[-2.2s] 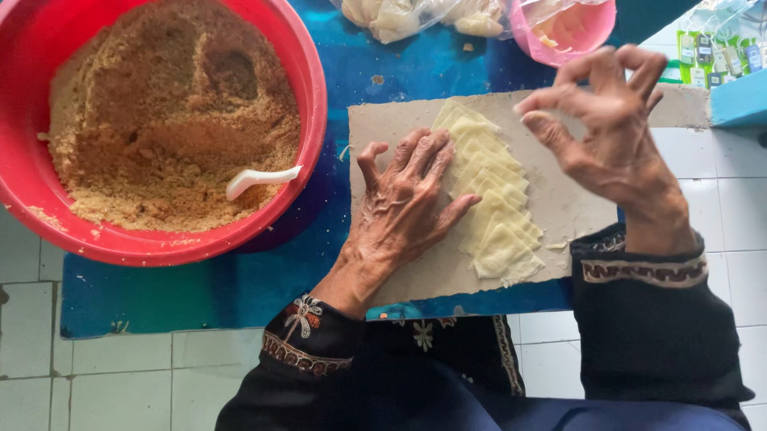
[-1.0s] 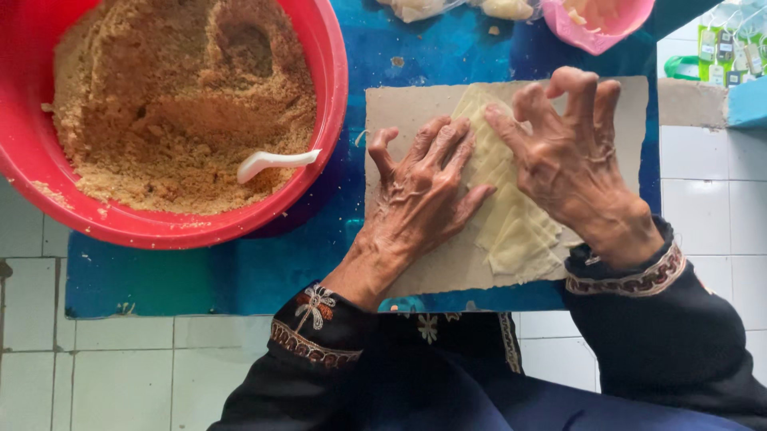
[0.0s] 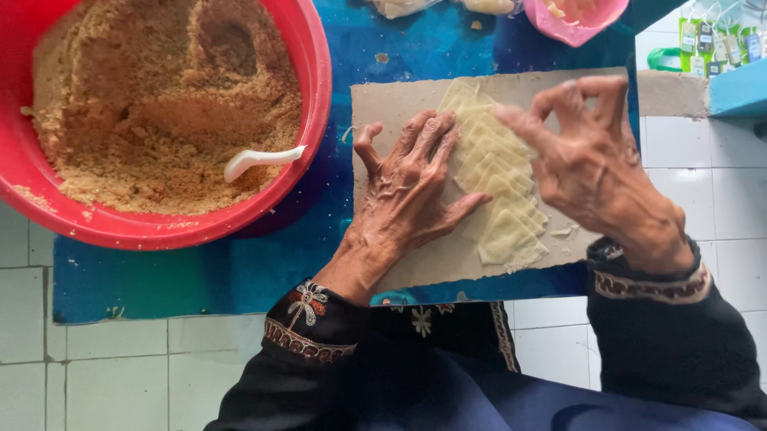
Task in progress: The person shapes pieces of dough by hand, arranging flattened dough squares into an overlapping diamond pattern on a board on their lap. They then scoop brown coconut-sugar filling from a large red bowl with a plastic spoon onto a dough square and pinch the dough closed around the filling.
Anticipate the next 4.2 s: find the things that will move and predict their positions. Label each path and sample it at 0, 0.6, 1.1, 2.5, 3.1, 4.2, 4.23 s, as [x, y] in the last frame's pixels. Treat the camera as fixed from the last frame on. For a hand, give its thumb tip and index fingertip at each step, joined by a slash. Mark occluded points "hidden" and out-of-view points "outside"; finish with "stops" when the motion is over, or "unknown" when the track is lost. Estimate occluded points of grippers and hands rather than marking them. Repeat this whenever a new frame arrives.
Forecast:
left hand: [483, 198]/[451, 130] [480, 201]/[453, 128] [485, 200]/[453, 127] [495, 225]/[448, 129] stops
right hand: [551, 154]/[504, 114] [521, 135]/[465, 110] [545, 139]/[507, 89] [550, 222]/[508, 197] [579, 209]/[529, 179] [565, 212]/[514, 193] [556, 211]/[504, 193]

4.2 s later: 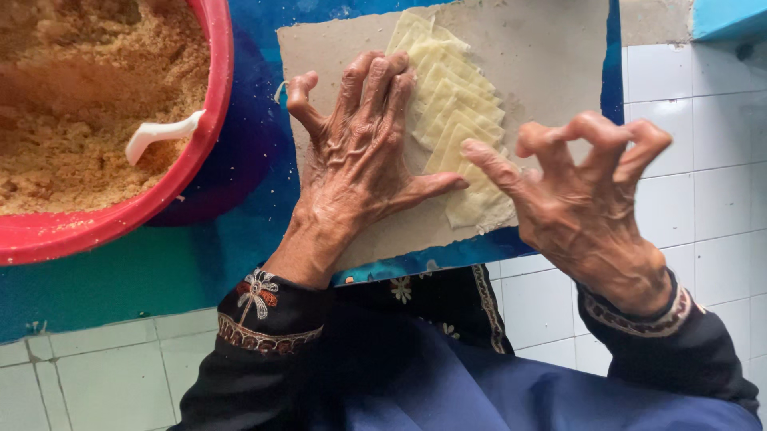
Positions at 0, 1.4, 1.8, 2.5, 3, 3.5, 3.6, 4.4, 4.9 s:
right hand: [530, 160]/[471, 145] [543, 112]/[496, 84] [532, 99]/[486, 67] [509, 87]/[456, 60] [500, 45]/[454, 15] [473, 48]/[427, 21] [488, 43]/[441, 17] outside outside

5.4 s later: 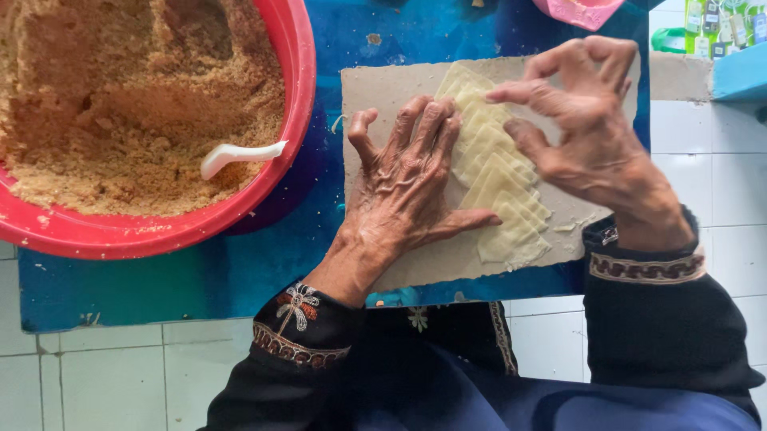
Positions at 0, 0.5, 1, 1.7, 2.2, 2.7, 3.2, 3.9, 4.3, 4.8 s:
flat dough square: [512, 241] [512, 241] [512, 241] [512, 241] [512, 241] [512, 241] [506, 242] [514, 215] [566, 197] [489, 206]
left hand: [495, 224]/[447, 115] [496, 224]/[449, 117] [496, 223]/[448, 115] [494, 224]/[445, 113] [490, 228]/[448, 113] [490, 228]/[448, 112] [482, 213]/[452, 114] [492, 228]/[464, 103] [487, 236]/[464, 99] [450, 170]/[435, 87]
right hand: [515, 124]/[501, 99] [525, 123]/[483, 108] [549, 93]/[504, 74] [561, 212]/[520, 194] [547, 251]/[528, 241] [601, 239]/[586, 247] [502, 260]/[507, 257] [533, 214]/[536, 207] [589, 179]/[575, 176] [508, 202]/[506, 195]

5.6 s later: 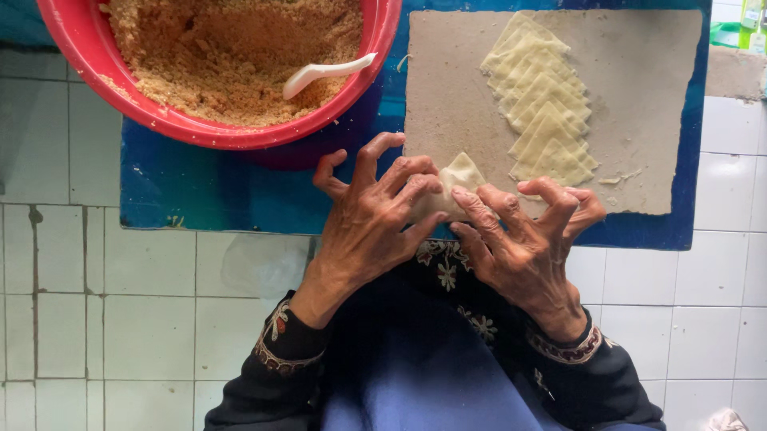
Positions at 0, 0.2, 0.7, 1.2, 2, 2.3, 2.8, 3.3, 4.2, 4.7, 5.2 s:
large red bowl of filling: [223, 54] [223, 54] [223, 54] [223, 54] outside outside outside outside [215, 4] [225, 20] [227, 27]
white plastic spoon: [324, 72] [324, 72] [324, 72] [324, 72] [320, 49] [279, 24] [278, 54] [281, 66] [290, 86] [293, 61] [293, 90]
flat dough square: [460, 180] [459, 180] [465, 188] [452, 194] stops
left hand: [441, 219]/[434, 189] [434, 199]/[429, 197] [446, 229]/[433, 202] [448, 197]/[434, 163] [343, 133]/[345, 125] [343, 130]/[341, 122] [351, 134]/[346, 129] [260, 132]/[211, 139] [262, 137]/[201, 120] [277, 162]/[213, 141] [283, 166]/[234, 160]
right hand: [454, 225]/[455, 197] [450, 229]/[456, 196] [474, 223]/[495, 211] [480, 178]/[490, 165] [347, 32]/[347, 27] [311, 2]/[324, 8] [299, 38]/[313, 45] [307, 49]/[308, 49] [320, 74]/[314, 74] [308, 53]/[328, 49] [316, 80]/[318, 76]

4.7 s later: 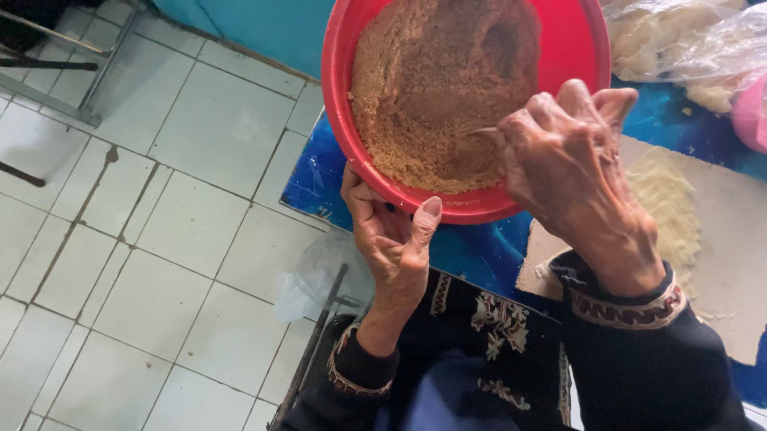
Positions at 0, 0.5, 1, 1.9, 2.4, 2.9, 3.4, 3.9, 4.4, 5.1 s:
large red bowl of filling: [465, 93] [464, 97] [463, 102] [454, 117] [448, 130] [426, 155] stops
white plastic spoon: [484, 133] [469, 152] [496, 148] [530, 160] [545, 175] [576, 289] [568, 287] [576, 301] [558, 296] [567, 287]
left hand: [438, 202]/[392, 168] [441, 207]/[401, 188] [440, 204]/[402, 188] [429, 196]/[387, 169] [417, 196]/[376, 166] [508, 295]/[502, 270] [514, 284]/[515, 277] [512, 286]/[514, 273] [512, 286]/[515, 272] [536, 310]/[544, 286]
right hand: [495, 131]/[509, 133] [487, 150]/[489, 148] [532, 148]/[525, 145] [573, 168]/[559, 162] [605, 191]/[583, 172] [607, 305]/[609, 291] [597, 317]/[595, 299] [603, 318]/[606, 310] [587, 315]/[590, 306] [599, 310]/[594, 299]

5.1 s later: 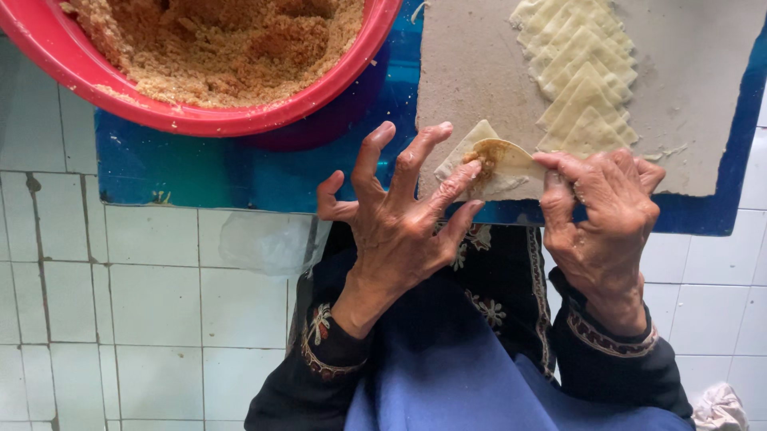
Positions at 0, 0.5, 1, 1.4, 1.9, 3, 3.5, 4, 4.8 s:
white plastic spoon: [509, 157] [538, 145] [306, 33] [338, 33] stops
flat dough square: [484, 162] [484, 162] [484, 162] [484, 162] [484, 163] [489, 156] [485, 153] [485, 149] [487, 146]
left hand: [477, 197]/[476, 166] [475, 211]/[467, 166] [443, 180]/[432, 157] [447, 171]/[447, 170] [444, 176]/[441, 175] [464, 178]/[469, 164] [453, 178]/[460, 182] [466, 176]/[468, 169] [466, 160]/[473, 158]
right hand: [551, 172]/[540, 161] [589, 153]/[575, 140] [403, 51]/[355, 14] [534, 161]/[544, 155] [520, 187]/[531, 180] [494, 189]/[498, 165] [498, 193]/[488, 176] [494, 174]/[493, 165] [501, 169]/[507, 150]

